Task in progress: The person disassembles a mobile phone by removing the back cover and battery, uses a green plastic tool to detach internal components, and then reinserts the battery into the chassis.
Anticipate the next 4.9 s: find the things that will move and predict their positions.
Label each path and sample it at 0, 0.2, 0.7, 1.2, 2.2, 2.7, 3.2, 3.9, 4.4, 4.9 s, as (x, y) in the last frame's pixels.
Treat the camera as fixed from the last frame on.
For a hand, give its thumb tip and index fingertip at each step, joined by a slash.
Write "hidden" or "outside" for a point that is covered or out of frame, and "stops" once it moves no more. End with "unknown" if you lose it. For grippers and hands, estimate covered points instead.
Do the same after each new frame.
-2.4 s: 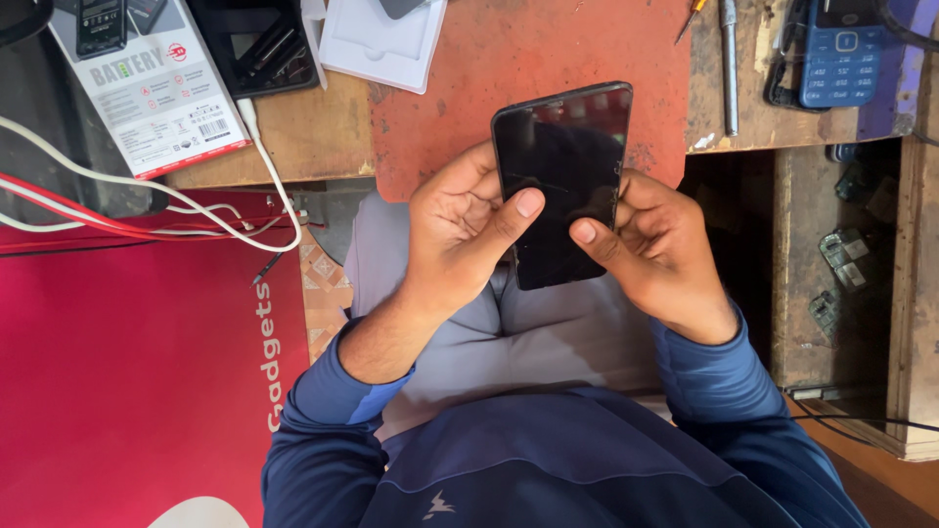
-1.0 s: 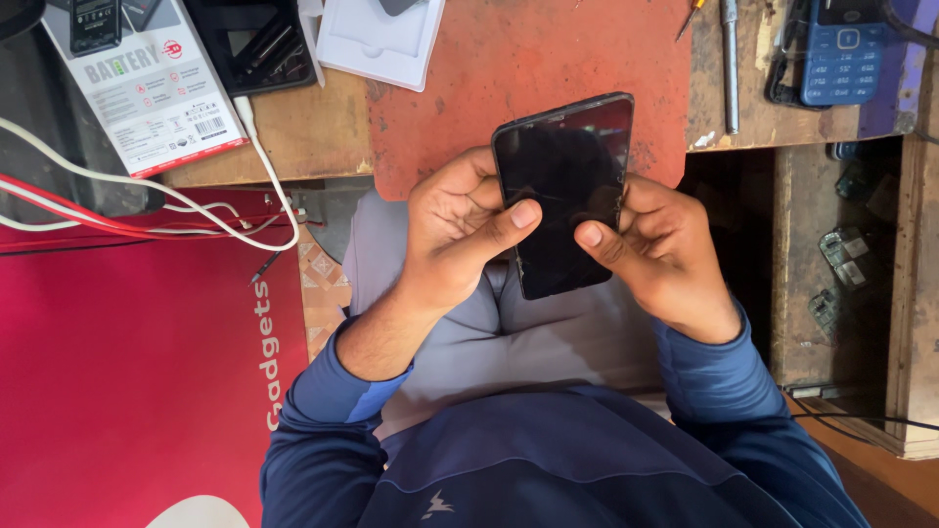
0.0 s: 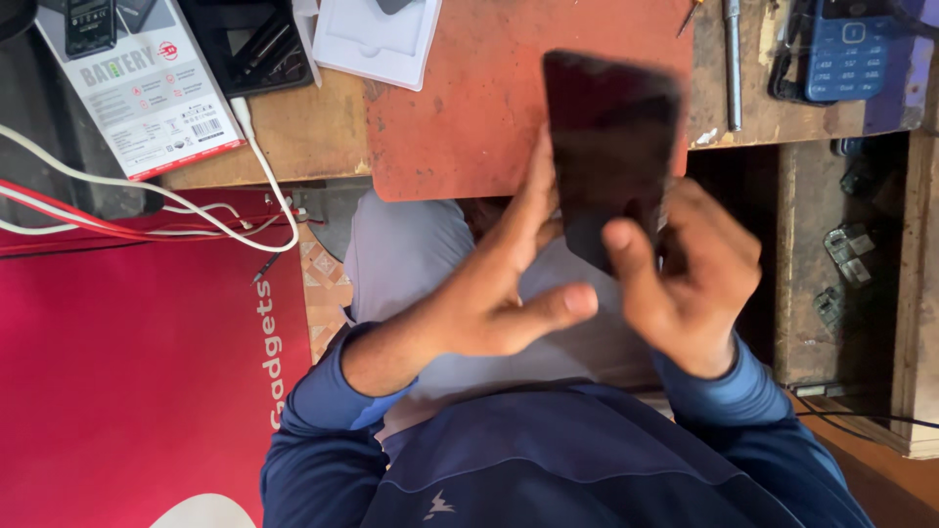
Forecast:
black smartphone with open back: (610, 161) (537, 178) (581, 204) (595, 205) (518, 174) (521, 175) (536, 181) (512, 175) (479, 158) (499, 167)
white phone battery with yellow edges: hidden (545, 210) (573, 237) (581, 238) (528, 208) (528, 206) (536, 213) (545, 205) (546, 175) (568, 182)
left hand: (583, 285)/(543, 139) (570, 268)/(590, 155) (583, 251)/(610, 198) (600, 253)/(615, 192) (451, 158)/(553, 148) (460, 160)/(552, 152) (487, 176)/(565, 163) (458, 156)/(543, 144) (452, 164)/(512, 134) (501, 177)/(524, 147)
right hand: (612, 222)/(633, 173) (555, 301)/(571, 221) (642, 217)/(726, 194) (637, 206)/(705, 161) (553, 270)/(559, 240) (541, 257)/(563, 245) (534, 262)/(572, 237) (553, 258)/(581, 230) (536, 250)/(568, 181) (604, 225)/(602, 184)

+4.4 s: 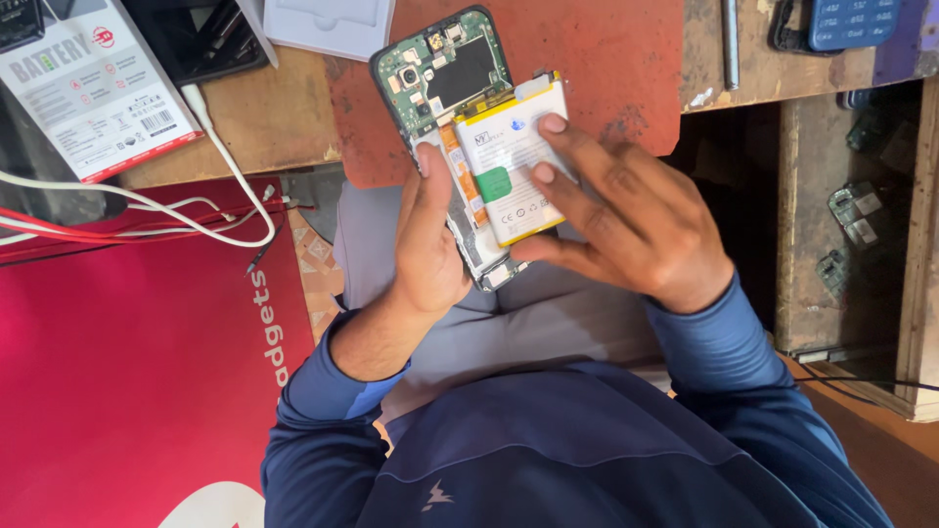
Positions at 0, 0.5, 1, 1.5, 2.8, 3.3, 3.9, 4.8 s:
black smartphone with open back: (453, 144) (475, 152) (484, 154) (509, 166) (563, 207) (566, 206) (570, 212) (531, 182)
white phone battery with yellow edges: (519, 161) (543, 167) (630, 27) (606, 46) stops
left hand: (424, 152)/(488, 114) (477, 163)/(502, 128) (468, 157)/(513, 106) (470, 168)/(537, 132) (507, 229)/(570, 189) (507, 245)/(563, 196) (535, 214)/(570, 191) (507, 181)/(553, 132)
right hand: (518, 239)/(545, 165) (589, 209)/(582, 166) (678, 92)/(654, 40) (636, 120)/(619, 80) (574, 189)/(578, 164) (565, 191)/(582, 200) (559, 202)/(566, 205) (713, 86)/(713, 80)

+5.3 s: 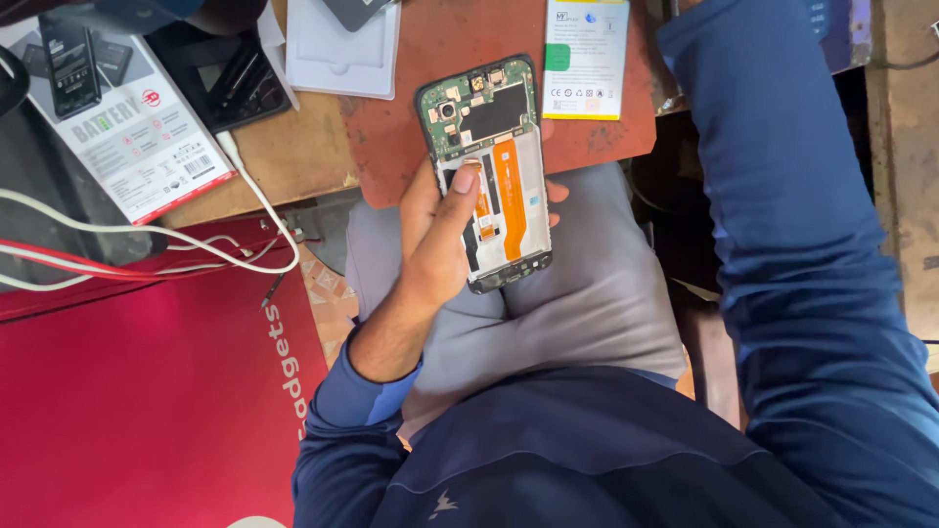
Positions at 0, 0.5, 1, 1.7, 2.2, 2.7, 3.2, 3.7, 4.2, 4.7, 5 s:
black smartphone with open back: (489, 172) (500, 171) (504, 174) (494, 164) (484, 164) (514, 179) (541, 187) (549, 197) (566, 198) (569, 197) (573, 197)
green plastic brush tool: hidden hidden (623, 146) (615, 165) (664, 139) hidden hidden hidden hidden hidden hidden
left hand: (465, 170)/(506, 122) (479, 173)/(511, 131) (484, 179)/(487, 120) (487, 184)/(480, 122) (466, 174)/(469, 112) (493, 183)/(500, 125) (520, 215)/(522, 154) (520, 217)/(525, 156) (536, 230)/(541, 167) (539, 229)/(536, 172) (543, 224)/(546, 167)

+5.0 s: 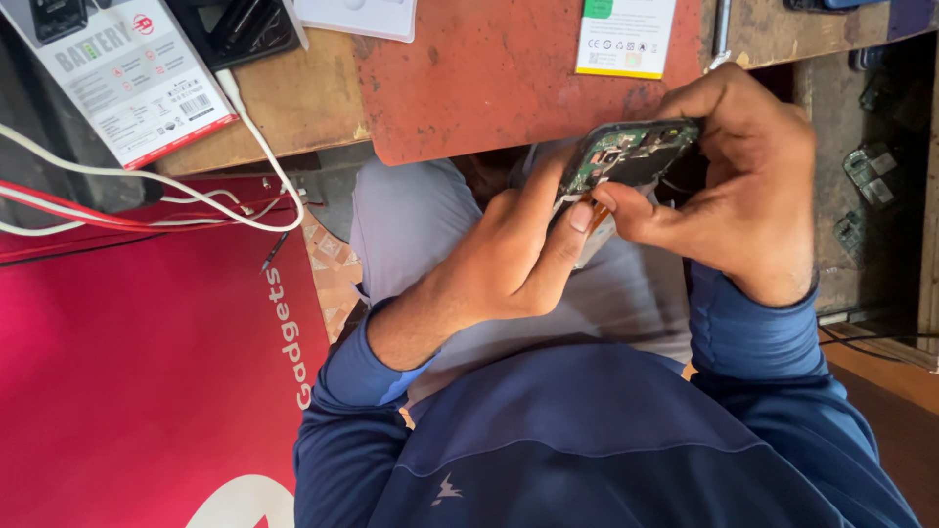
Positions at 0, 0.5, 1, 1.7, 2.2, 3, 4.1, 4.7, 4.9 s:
black smartphone with open back: (616, 183) (619, 193) (636, 227) (604, 193) (523, 149) (526, 147) (508, 130) (496, 117) (491, 95)
white phone battery with yellow edges: (625, 18) (625, 18) (625, 18) (625, 18) (625, 18) hidden (603, 52) (695, 69) (608, 139)
left hand: (579, 213)/(587, 147) (578, 226)/(593, 167) (564, 241)/(611, 190) (572, 206)/(582, 148) (501, 133)/(505, 101) (505, 126)/(500, 98) (482, 106)/(479, 83) (453, 99)/(464, 52) (423, 105)/(459, 36)
right hand: (601, 189)/(656, 128) (598, 225)/(658, 126) (613, 247)/(668, 173) (621, 194)/(659, 121) (626, 89)/(702, 7) unknown

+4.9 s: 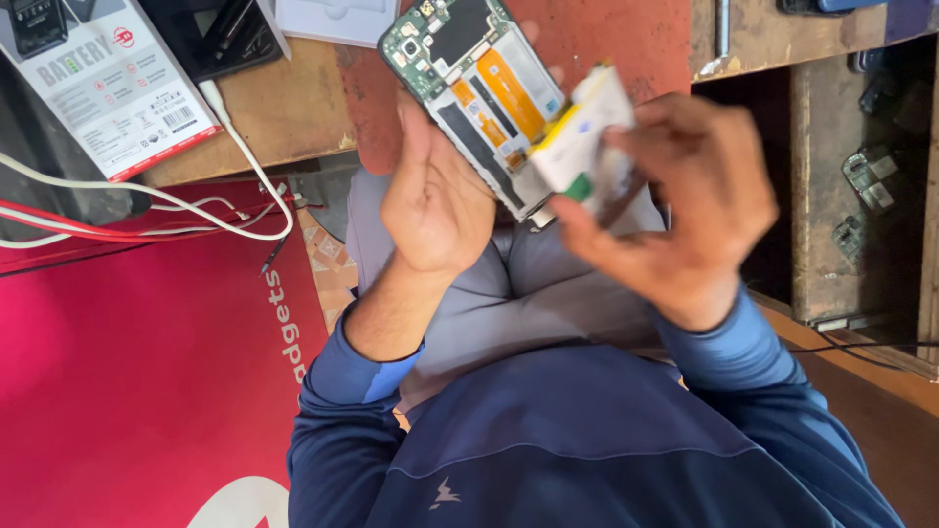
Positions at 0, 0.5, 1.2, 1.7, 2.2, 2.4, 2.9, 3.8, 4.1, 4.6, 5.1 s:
black smartphone with open back: (480, 100) (524, 110) (570, 174) (571, 192) (580, 190) (577, 193) (519, 150) (464, 215) (521, 184) stops
white phone battery with yellow edges: (590, 144) (557, 149) (567, 209) (566, 225) (570, 222) (569, 225) (534, 187) (500, 242) hidden hidden hidden
left hand: (411, 111)/(448, 42) (493, 161)/(485, 59) (560, 194)/(546, 140) (563, 207)/(546, 153) (572, 214)/(554, 152) (570, 213)/(552, 157) (419, 120)/(519, 69) (456, 247)/(441, 172) (536, 197)/(496, 157) (551, 197)/(501, 166) (556, 207)/(488, 176)
right hand: (566, 183)/(630, 127) (524, 182)/(575, 131) (618, 169)/(641, 113) (614, 186)/(634, 141) (615, 173)/(635, 144) (618, 180)/(641, 152) (547, 254)/(592, 141) (552, 257)/(543, 223) (580, 219)/(578, 211) (578, 217)/(583, 217) (580, 224)/(591, 221)

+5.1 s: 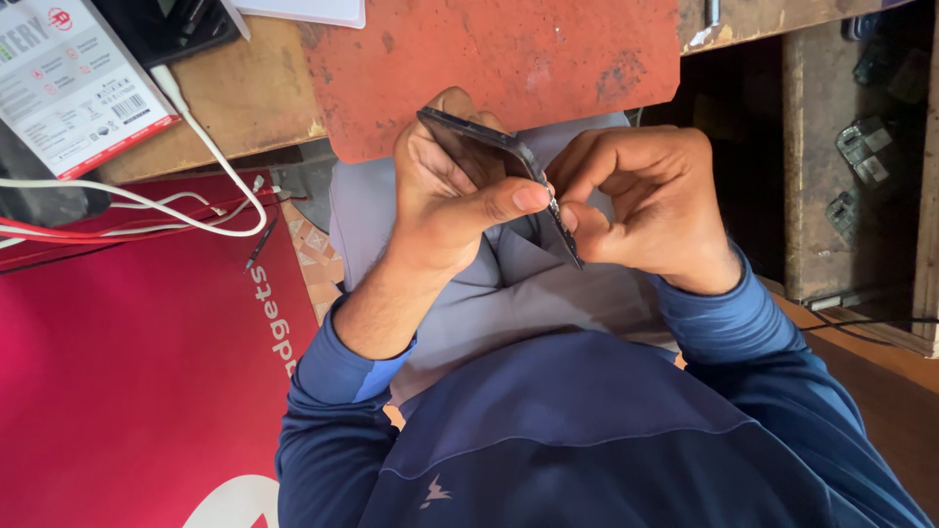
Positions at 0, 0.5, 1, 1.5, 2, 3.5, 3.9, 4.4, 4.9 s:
left hand: (537, 196)/(465, 164) (537, 200)/(472, 166) (536, 195)/(477, 159) (533, 195)/(479, 159) (532, 200)/(475, 160) (531, 200)/(487, 159) (522, 179)/(475, 158) (512, 167)/(461, 150) (513, 171)/(462, 154)
right hand: (564, 212)/(575, 208) (563, 214)/(576, 213) (563, 213)/(573, 210) (562, 218)/(572, 214) (566, 219)/(573, 216) (564, 218)/(567, 220) (566, 207)/(561, 197) (538, 214)/(553, 196) (537, 214)/(551, 197)

